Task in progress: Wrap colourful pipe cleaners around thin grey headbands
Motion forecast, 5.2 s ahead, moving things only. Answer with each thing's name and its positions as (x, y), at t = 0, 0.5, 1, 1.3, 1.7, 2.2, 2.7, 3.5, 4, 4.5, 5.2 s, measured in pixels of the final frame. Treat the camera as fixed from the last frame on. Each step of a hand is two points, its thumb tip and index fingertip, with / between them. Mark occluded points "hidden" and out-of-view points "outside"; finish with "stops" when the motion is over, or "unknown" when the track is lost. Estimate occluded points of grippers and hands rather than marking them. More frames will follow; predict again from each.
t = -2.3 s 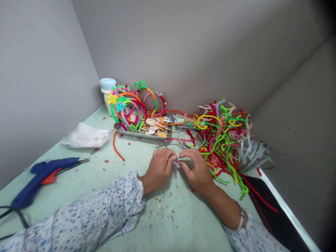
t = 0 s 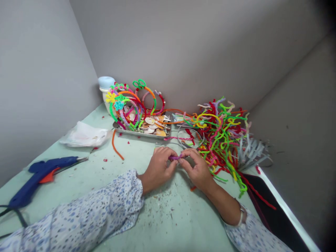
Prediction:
left hand: (177, 161)/(178, 160) (180, 162)/(178, 161) (180, 161)/(176, 163) (179, 162)/(175, 164) (177, 161)/(174, 166) (178, 162)/(175, 165) (174, 162)/(172, 164) (174, 160)/(176, 161) (174, 158)/(176, 159) (176, 159)/(177, 160) (178, 161)/(179, 162)

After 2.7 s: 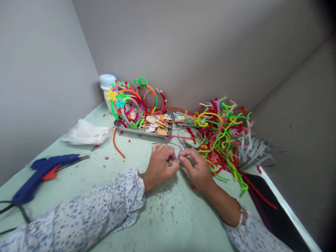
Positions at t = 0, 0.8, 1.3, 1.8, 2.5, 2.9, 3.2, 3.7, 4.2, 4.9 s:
left hand: (175, 161)/(173, 163) (176, 158)/(177, 159) (176, 157)/(177, 157) (177, 158)/(178, 159) stops

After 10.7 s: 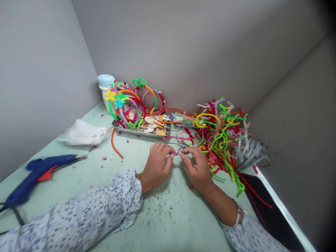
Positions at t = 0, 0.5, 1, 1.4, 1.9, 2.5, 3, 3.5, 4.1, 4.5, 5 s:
right hand: (184, 155)/(183, 154) (182, 158)/(179, 156) (181, 158)/(179, 155) (180, 157)/(178, 155) (180, 157)/(178, 156) (179, 157)/(178, 156) (179, 157)/(178, 157) (179, 158)/(178, 159) (182, 155)/(180, 152) stops

